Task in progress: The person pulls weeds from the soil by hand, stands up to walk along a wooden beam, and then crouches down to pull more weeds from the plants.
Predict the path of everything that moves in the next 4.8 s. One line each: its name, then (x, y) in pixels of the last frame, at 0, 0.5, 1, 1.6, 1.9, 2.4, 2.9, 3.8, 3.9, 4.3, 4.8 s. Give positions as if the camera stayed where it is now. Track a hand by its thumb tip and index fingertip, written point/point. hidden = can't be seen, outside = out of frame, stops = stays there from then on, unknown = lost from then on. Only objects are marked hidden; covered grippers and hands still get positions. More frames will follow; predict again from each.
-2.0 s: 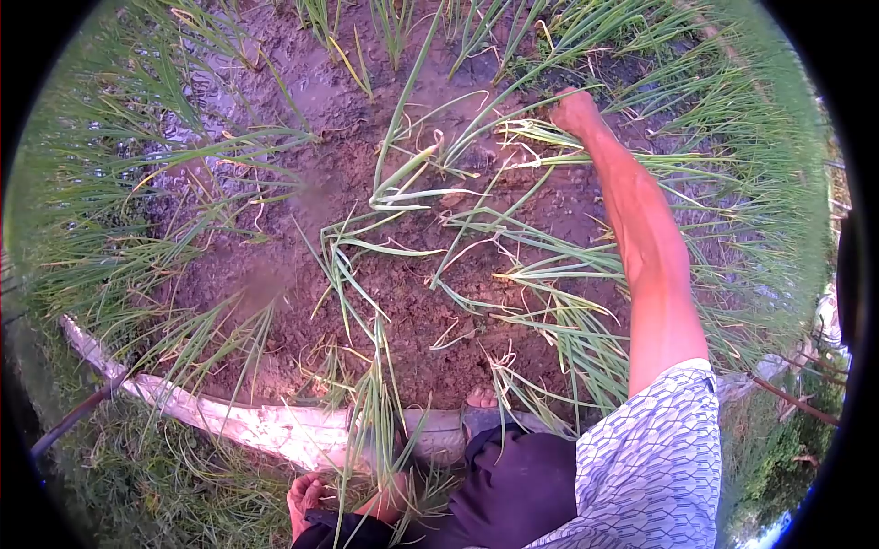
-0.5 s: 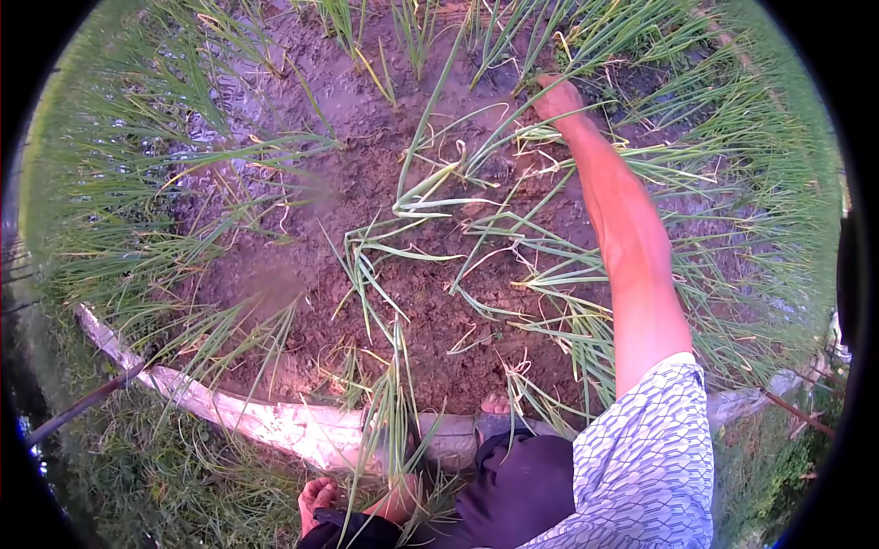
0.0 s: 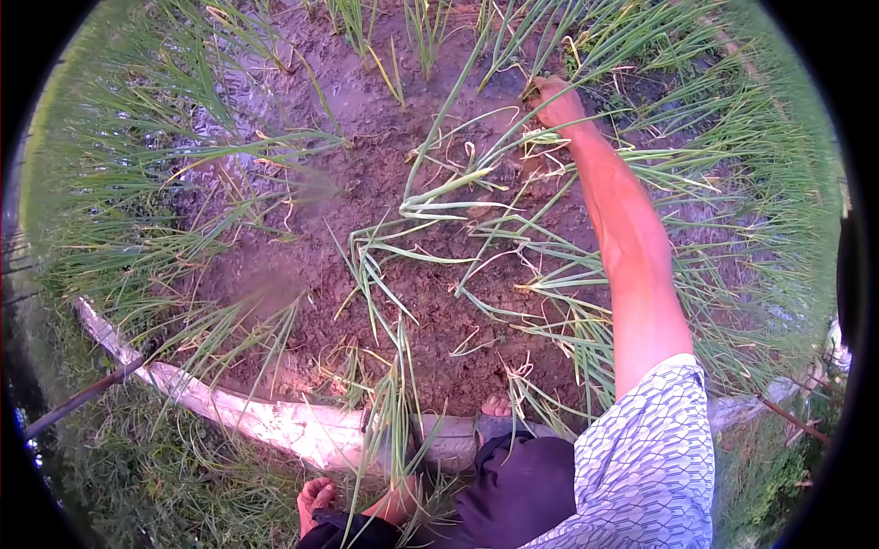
muddy clump of weeds: (530, 92) (527, 92) (533, 91) (534, 89) (533, 88) (519, 79) (538, 100) (561, 94) (548, 68) hidden hidden
left hand: (330, 486)/(331, 486) (333, 488)/(332, 487) (334, 493)/(333, 491) (335, 495)/(335, 494) (337, 494)/(338, 494) (339, 493)/(339, 491) (341, 491)/(341, 489) (341, 491)/(340, 489) (338, 487)/(338, 486) (346, 484)/(341, 474) (333, 471)/(330, 460)
right hand: (534, 93)/(533, 86) (535, 93)/(532, 86) (536, 86)/(541, 74) (540, 73)/(545, 64) (534, 78)/(533, 67) (514, 75)/(510, 66) (540, 89)/(539, 83) (556, 77)/(565, 79) (551, 47)/(554, 44) (179, 330)/(169, 327) (625, 215)/(624, 212)

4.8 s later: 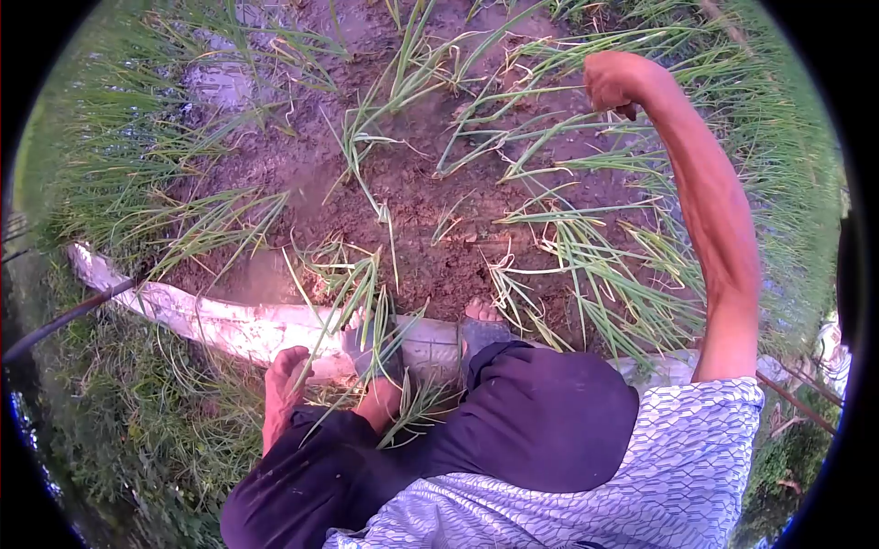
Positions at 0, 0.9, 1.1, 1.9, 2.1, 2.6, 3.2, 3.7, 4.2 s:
small green weed: hidden (466, 117) (496, 113) (541, 93) (538, 81) hidden hidden hidden hidden
left hand: (307, 363)/(306, 354) (318, 360)/(315, 354) (316, 363)/(314, 357) (321, 361)/(318, 357) (317, 368)/(314, 365) (318, 361)/(313, 353) (323, 336)/(316, 325) (338, 315)/(332, 301) (355, 344)/(349, 329)
right hand: (592, 99)/(591, 99) (485, 132)/(487, 129) (500, 120)/(504, 117) (546, 91)/(543, 81) (540, 78)/(537, 76) (549, 119)/(549, 122) outside (727, 22)/outside (731, 92)/(711, 92)

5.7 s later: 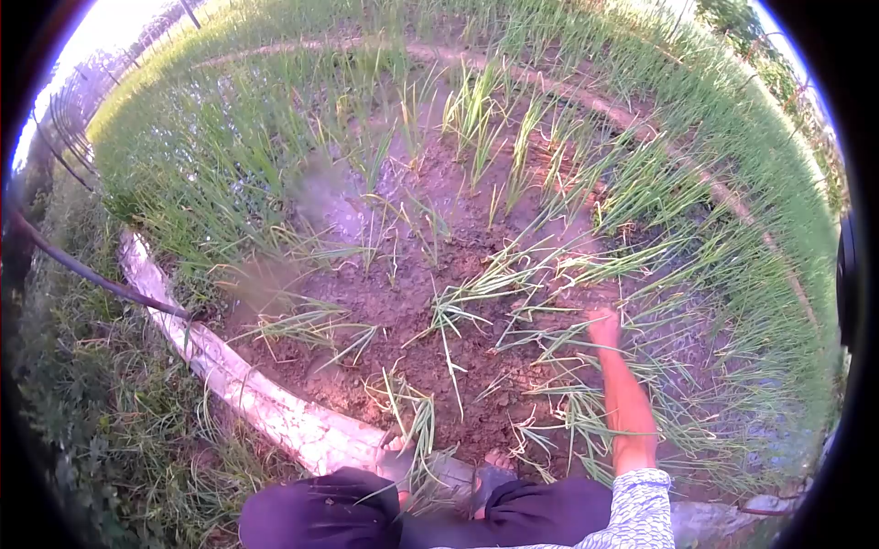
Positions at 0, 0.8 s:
left hand: (389, 453)/(387, 444) outside
right hand: (594, 312)/(595, 318) (461, 281)/(453, 273)

